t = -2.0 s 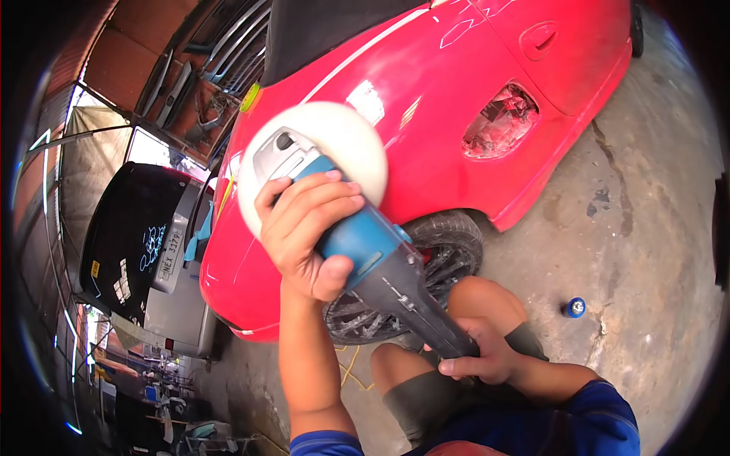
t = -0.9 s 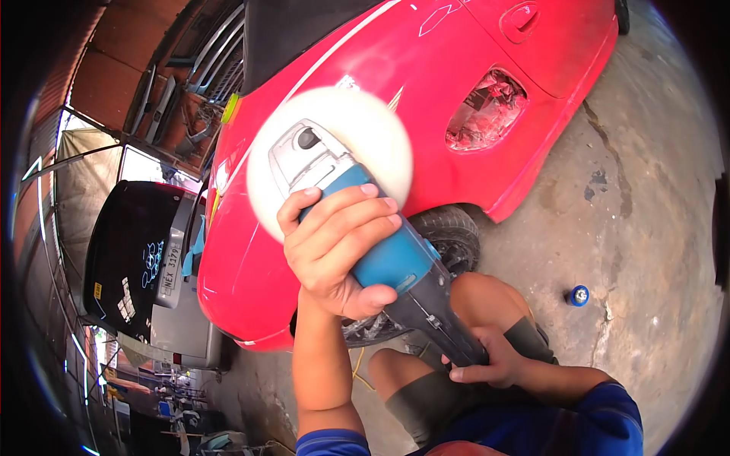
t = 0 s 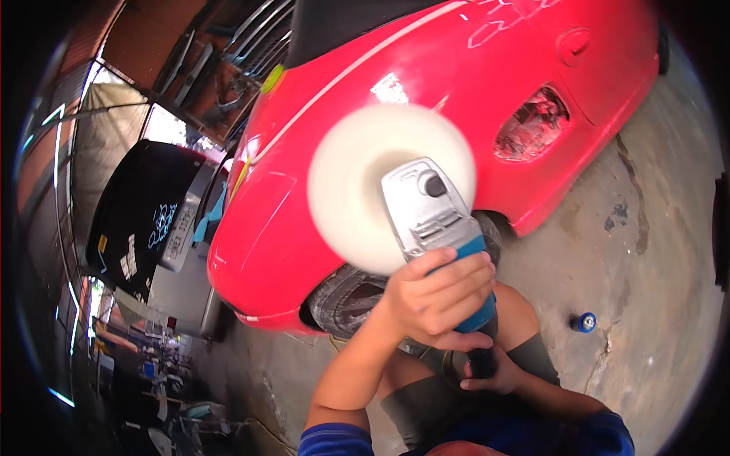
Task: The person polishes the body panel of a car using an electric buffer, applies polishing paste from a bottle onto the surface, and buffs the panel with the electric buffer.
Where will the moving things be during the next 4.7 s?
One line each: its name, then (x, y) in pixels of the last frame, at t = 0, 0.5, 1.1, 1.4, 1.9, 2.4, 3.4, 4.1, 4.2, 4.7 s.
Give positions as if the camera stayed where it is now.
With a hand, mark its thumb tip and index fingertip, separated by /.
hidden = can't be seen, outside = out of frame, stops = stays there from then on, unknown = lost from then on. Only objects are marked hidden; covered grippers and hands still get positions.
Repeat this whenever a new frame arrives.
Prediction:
teal electric buffer with white foam pad: (451, 260) (387, 313) (375, 318) (361, 312) (319, 283) (320, 260) (266, 215) (198, 239) (198, 241) (277, 138)
left hand: (492, 338)/(484, 281) (427, 373)/(414, 324) (402, 378)/(390, 332) (379, 380)/(372, 329) (324, 397)/(332, 301) (313, 380)/(330, 274) (224, 259)/(276, 191) (168, 227)/(204, 208) (168, 229)/(204, 209) (246, 106)/(288, 100)
right hand: (461, 385)/(469, 376) (444, 396)/(450, 387) (435, 400)/(439, 386) (430, 401)/(435, 381) (417, 435)/(416, 417) (410, 429)/(413, 407) (376, 403)/(364, 364) (281, 362)/(271, 344) (283, 362)/(273, 344) (385, 342)/(367, 306)

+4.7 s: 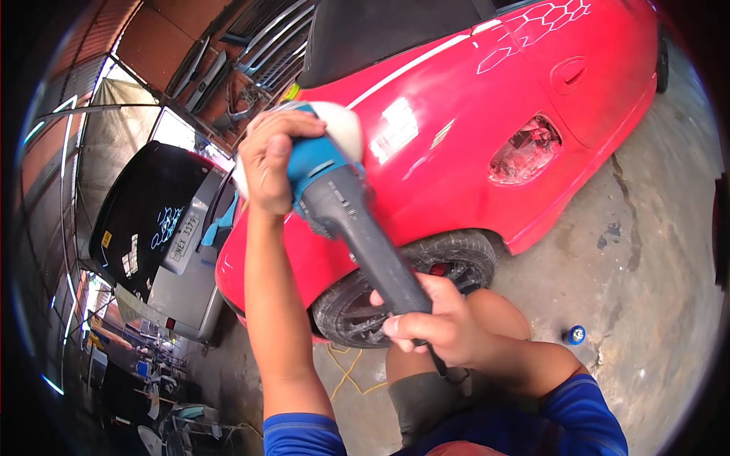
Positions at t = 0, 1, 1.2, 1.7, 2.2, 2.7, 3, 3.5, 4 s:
teal electric buffer with white foam pad: (311, 163) (236, 205) (213, 223) (193, 230) (204, 212) (244, 170) (267, 208) (209, 296) (220, 301)
left hand: (288, 136)/(316, 130) (213, 167)/(257, 162) (191, 192)/(230, 187) (175, 197)/(209, 196) (177, 185)/(218, 181) (247, 185)/(259, 188) (254, 229)/(317, 205) (208, 312)/(236, 286) (216, 321)/(244, 288)
right hand: (387, 326)/(373, 299) (300, 338)/(299, 318) (270, 343)/(269, 324) (227, 318)/(233, 313) (236, 322)/(241, 308) (315, 335)/(315, 308) (348, 372)/(347, 344) (286, 386)/(284, 368) (300, 392)/(298, 371)

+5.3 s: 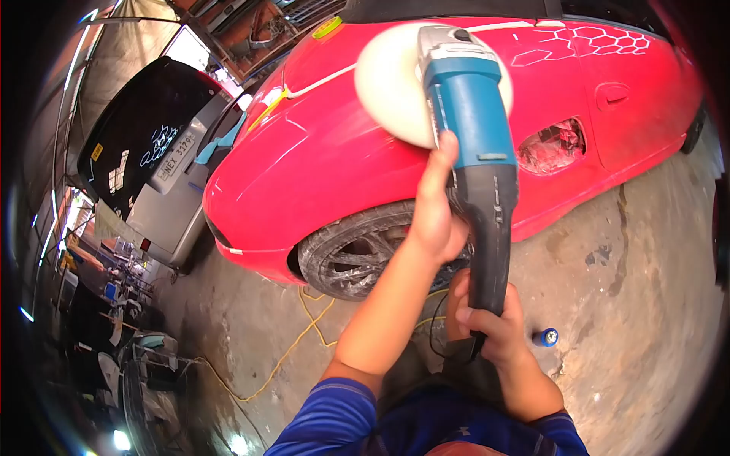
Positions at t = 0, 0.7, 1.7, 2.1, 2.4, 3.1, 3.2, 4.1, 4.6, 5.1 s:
teal electric buffer with white foam pad: (469, 116) (264, 197) (328, 194) (451, 142) (457, 152) (333, 180) (327, 182) (258, 238) (257, 268) (379, 226)
left hand: (439, 137)/(492, 146) (291, 259)/(305, 228) (359, 278)/(363, 227) (446, 219)/(447, 173) (454, 149)/(483, 154) (300, 183)/(355, 173) (293, 186)/(349, 174) (227, 249)/(269, 220) (231, 283)/(265, 240) (351, 235)/(398, 197)
right hand: (458, 316)/(460, 292) (333, 338)/(338, 323) (381, 338)/(385, 321) (446, 325)/(448, 311) (438, 336)/(440, 327) (359, 341)/(366, 337) (356, 342)/(363, 338) (318, 355)/(327, 347) (327, 362)/(336, 349) (411, 362)/(418, 352)

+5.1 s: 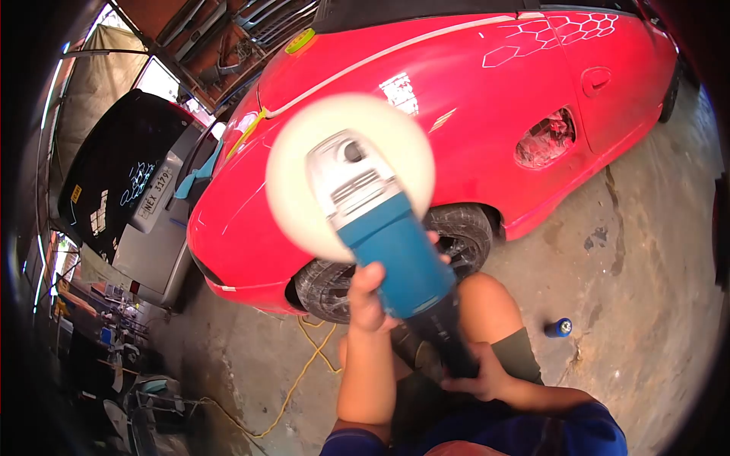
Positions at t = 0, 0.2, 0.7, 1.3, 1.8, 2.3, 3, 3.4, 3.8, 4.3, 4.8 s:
teal electric buffer with white foam pad: (391, 249) (471, 211) (475, 247) (339, 301) (261, 321) (294, 294) (457, 213) (532, 198) (457, 228) (334, 289) (294, 335)
left hand: (369, 266)/(409, 214) (480, 209)/(479, 182) (489, 259)/(451, 200) (311, 312)/(324, 265) (230, 333)/(263, 292) (252, 307)/(304, 258) (427, 209)/(479, 182) (527, 181)/(544, 180) (460, 220)/(470, 203) (306, 297)/(335, 255) (269, 344)/(295, 305)
right hand: (442, 385)/(448, 372) (481, 363)/(487, 355) (455, 390)/(460, 383) (392, 400)/(399, 389) (347, 413)/(353, 389) (396, 428)/(403, 389) (505, 390)/(510, 361) (530, 380)/(533, 352) (489, 398)/(488, 371) (412, 411)/(407, 380) (378, 402)/(382, 376)

